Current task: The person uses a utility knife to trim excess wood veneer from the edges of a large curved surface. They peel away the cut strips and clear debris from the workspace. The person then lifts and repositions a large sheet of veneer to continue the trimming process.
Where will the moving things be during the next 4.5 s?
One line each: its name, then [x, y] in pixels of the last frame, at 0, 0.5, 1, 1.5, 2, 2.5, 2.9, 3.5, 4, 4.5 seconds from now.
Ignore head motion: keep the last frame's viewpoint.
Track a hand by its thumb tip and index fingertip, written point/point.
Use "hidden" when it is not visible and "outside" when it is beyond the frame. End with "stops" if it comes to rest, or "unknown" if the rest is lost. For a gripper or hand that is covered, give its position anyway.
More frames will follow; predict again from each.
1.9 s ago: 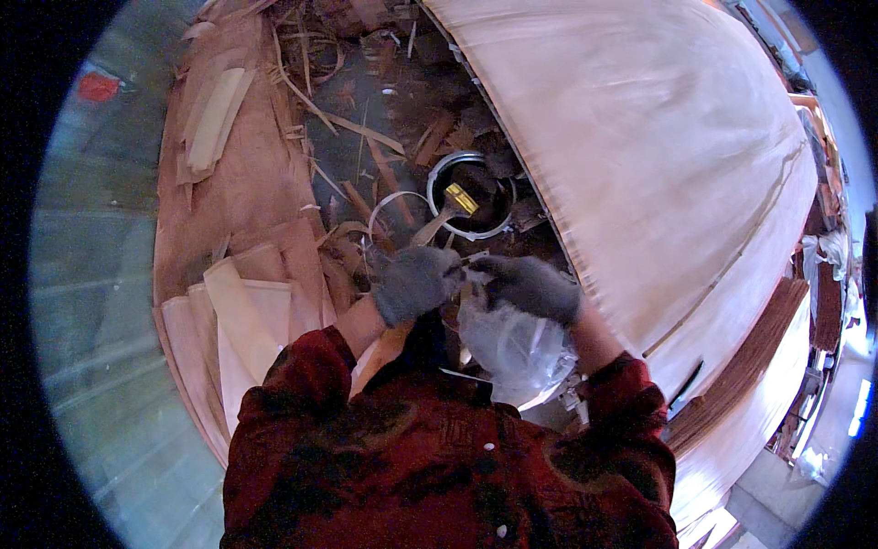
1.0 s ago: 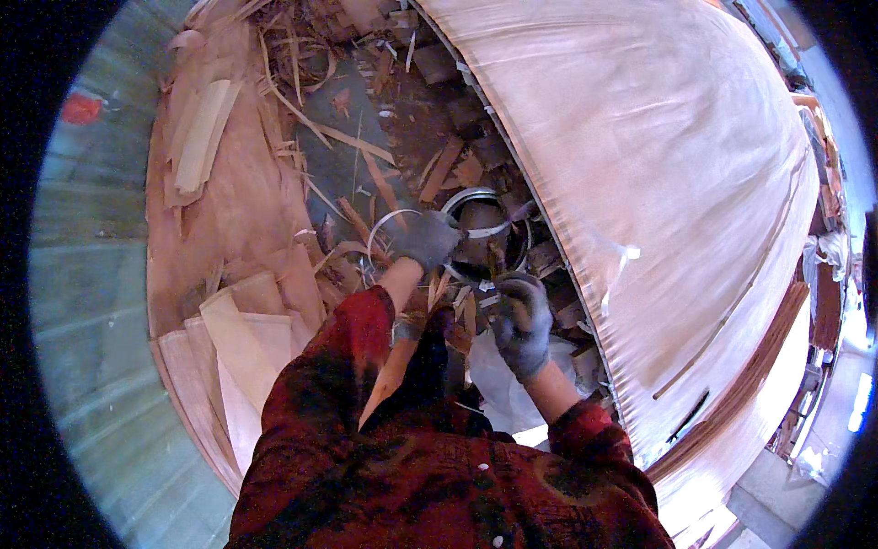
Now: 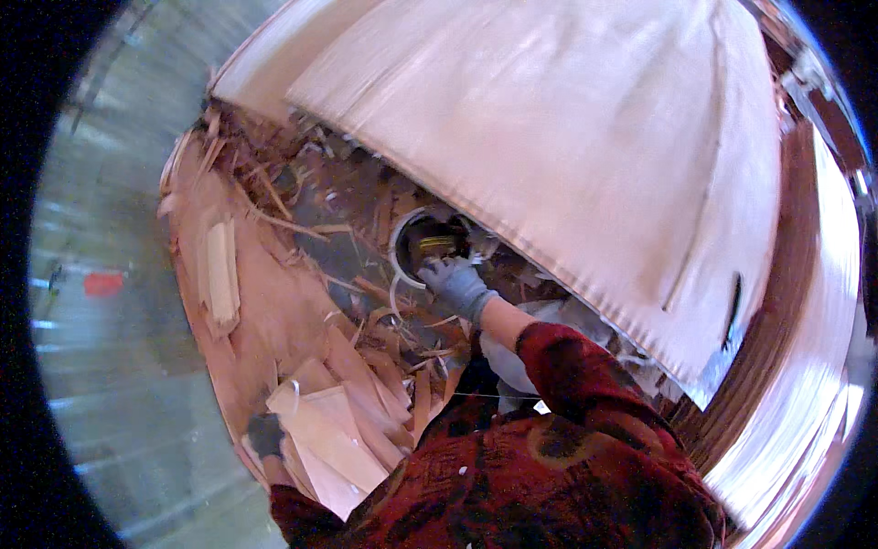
white paper tape strip: [398, 394] [529, 430] [671, 420] [687, 427] [690, 434] [764, 411] [770, 385] [769, 349] [797, 305] [814, 300]
triangular wood veneer piece: [435, 403] [435, 403] [435, 403] [435, 403] [435, 403] [435, 403] [435, 403] [665, 379] [713, 279] [691, 276]
left hand: [275, 419]/[270, 422] [516, 433]/[517, 439] [592, 392]/[586, 394] [633, 446]/[630, 442] [701, 402]/[699, 382] [673, 357]/[679, 326] [689, 373]/[690, 338] [756, 335]/[738, 332] [792, 275]/[791, 243] [806, 288]/[797, 249]
right hand: [429, 291]/[421, 276] [545, 436]/[536, 427] [721, 441]/[720, 439] [657, 468]/[674, 436] [699, 438]/[694, 429] [785, 411]/[780, 409] [773, 383]/[768, 384] [771, 350]/[767, 356] [798, 302]/[794, 312] [814, 311]/[809, 313]

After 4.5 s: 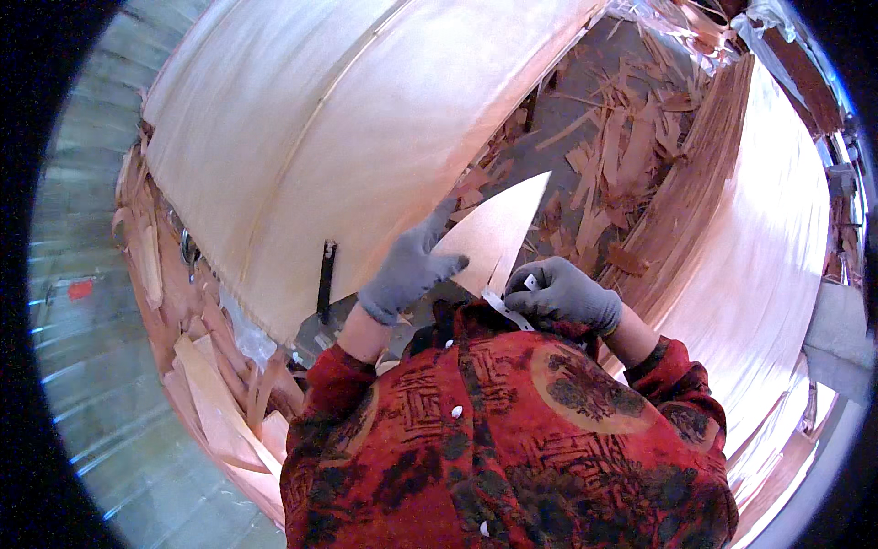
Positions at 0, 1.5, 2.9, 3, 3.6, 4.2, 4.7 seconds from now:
black utility knife: [325, 281] [325, 281] [322, 296] [321, 292] [318, 223] stops
white paper tape strip: [531, 283] [469, 349] [344, 301] [343, 299] [362, 320] [384, 315] [396, 306]
triangular wood veneer piece: [494, 233] [367, 284] [285, 373] [288, 377] [280, 361] [270, 361] [255, 371]
left hand: [469, 260]/[449, 193] [427, 283]/[436, 285] [287, 390]/[280, 379] [292, 392]/[286, 382] [325, 354]/[321, 342] [324, 360]/[291, 351] [344, 344]/[313, 331]
right hand: [513, 304]/[513, 304] [456, 359]/[459, 349] [342, 289]/[329, 290] [340, 285]/[326, 286] [365, 316]/[365, 313] [368, 305]/[380, 300] [375, 299]/[387, 293]

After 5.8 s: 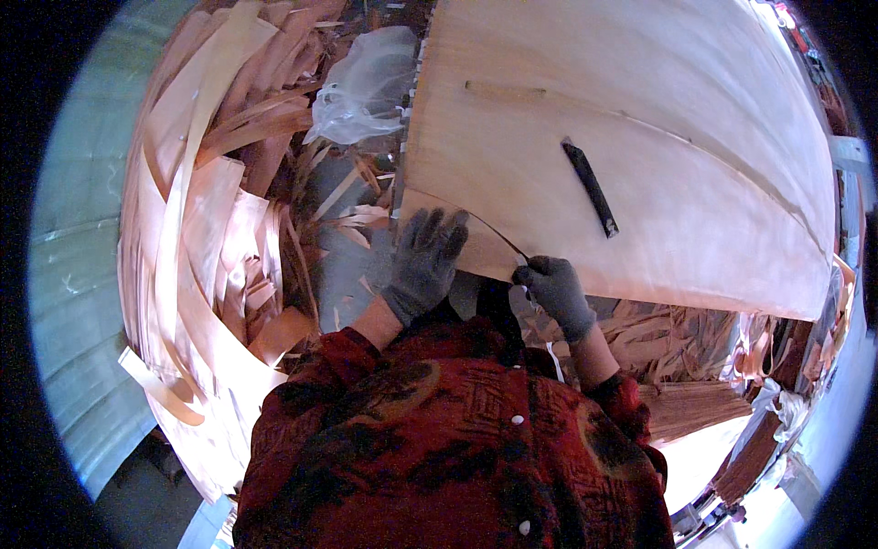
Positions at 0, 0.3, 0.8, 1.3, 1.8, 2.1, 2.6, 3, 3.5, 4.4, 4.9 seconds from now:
white paper tape strip: [530, 299] [536, 305] [554, 299] [567, 297] [516, 251] [518, 250] [534, 268] [514, 298] [477, 313] [437, 259] [406, 255]
triangular wood veneer piece: [477, 248] [486, 251] [485, 249] [488, 251] [486, 252] [463, 240] stops
left hand: [453, 256]/[462, 229] [464, 263]/[466, 224] [474, 274]/[466, 221] [480, 276]/[474, 226] [480, 278]/[479, 232] [508, 258]/[497, 194] [542, 245]/[556, 198] [567, 247]/[578, 210] [429, 226]/[413, 164] [418, 211]/[439, 168] [437, 222]/[466, 217]
right hand: [519, 271]/[523, 276] [552, 281]/[547, 286] [592, 316]/[580, 313] [576, 300]/[571, 300] [520, 262]/[535, 263] [522, 262]/[544, 262] [537, 263]/[548, 269] [508, 312]/[513, 306] [499, 312]/[492, 310] [458, 208]/[448, 228] [424, 241]/[422, 253]

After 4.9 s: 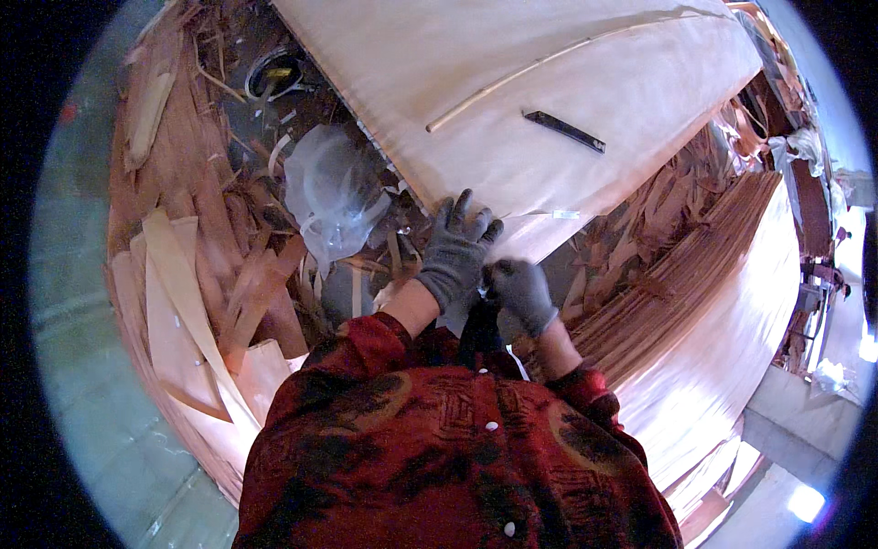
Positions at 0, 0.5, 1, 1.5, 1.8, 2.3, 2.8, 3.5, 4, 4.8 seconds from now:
white paper tape strip: [484, 290] [474, 297] [483, 276] [483, 284] [488, 288] [457, 327] [446, 277] [404, 271] [407, 222] [412, 207]
left hand: [484, 248]/[501, 226] [419, 248]/[422, 200] [449, 267]/[462, 224] [479, 270]/[484, 222] [495, 276]/[485, 219] [472, 289]/[478, 229] [430, 279]/[392, 223] [375, 285]/[313, 233] [412, 213]/[373, 164] [418, 214]/[400, 168]
right hand: [490, 269]/[492, 279] [467, 249]/[464, 259] [487, 273]/[486, 277] [497, 286]/[503, 300] [497, 291]/[499, 295] [478, 332]/[472, 326] [461, 267]/[462, 232] [469, 235]/[437, 238] [531, 249]/[507, 244] [525, 240]/[508, 236]

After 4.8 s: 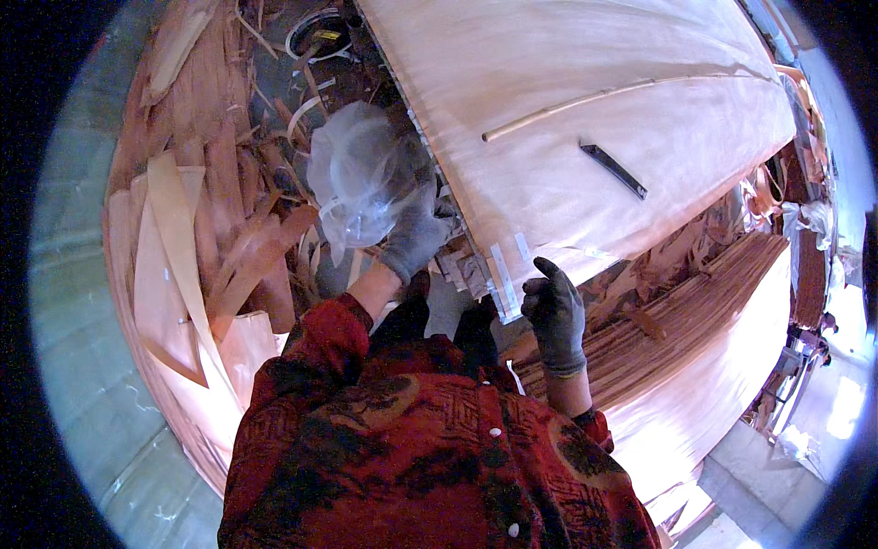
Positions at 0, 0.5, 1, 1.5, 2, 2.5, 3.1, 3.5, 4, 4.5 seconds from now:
black utility knife: [613, 169] [613, 169] [613, 169] [613, 169] [613, 169] [613, 169] [607, 165] [613, 165] [572, 155] [565, 153]
left hand: [451, 221]/[441, 169] [454, 217]/[401, 169] [438, 222]/[405, 162] [447, 205]/[421, 146] [451, 202]/[384, 157] [332, 262]/[308, 240] [308, 356]/[263, 354] [335, 392]/[303, 402] [222, 305]/[196, 304] [196, 204]/[178, 201]
right hand: [557, 273]/[538, 263] [477, 263]/[501, 218] [478, 268]/[497, 222] [476, 268]/[495, 222] [476, 268]/[495, 221] [531, 241]/[568, 206] [616, 171]/[614, 156] [620, 176]/[628, 172] [561, 161]/[583, 176] [558, 162]/[573, 172]

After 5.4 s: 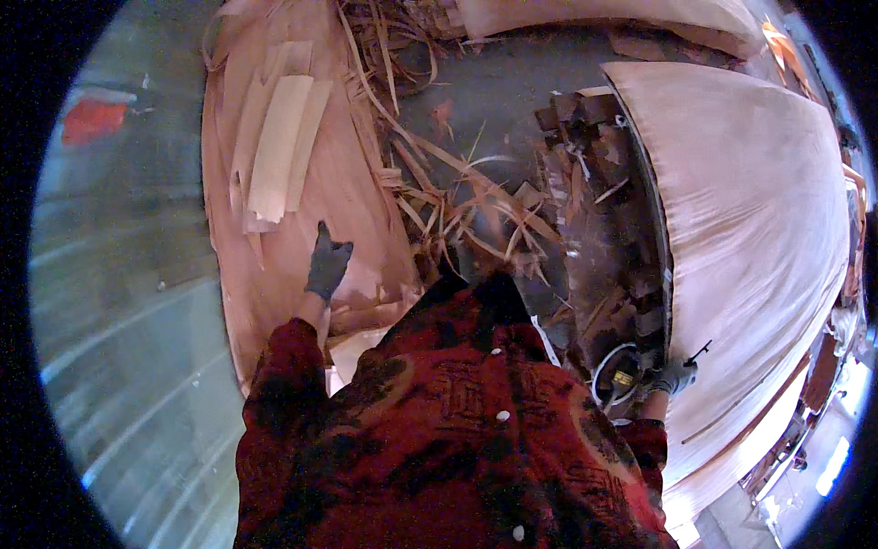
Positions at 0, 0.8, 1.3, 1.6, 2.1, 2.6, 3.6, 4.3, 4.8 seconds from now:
black utility knife: [697, 355] [715, 326] [715, 214] [715, 217] [707, 199] [700, 198] [689, 159] [450, 355] [456, 439]
left hand: [350, 246]/[321, 224] [342, 149]/[318, 139] [296, 65]/[285, 55] [280, 48]/[274, 42] [273, 81]/[275, 67] [320, 40]/[325, 27] [484, 25]/[506, 15] [719, 98]/[761, 135] outside
right hand: [684, 357]/[691, 362] [697, 323]/[695, 333] [699, 222]/[704, 230] [700, 227]/[706, 239] [688, 212]/[697, 224] [687, 205]/[693, 216] [673, 181]/[687, 185] [445, 336]/[448, 336] [456, 420]/[455, 416]

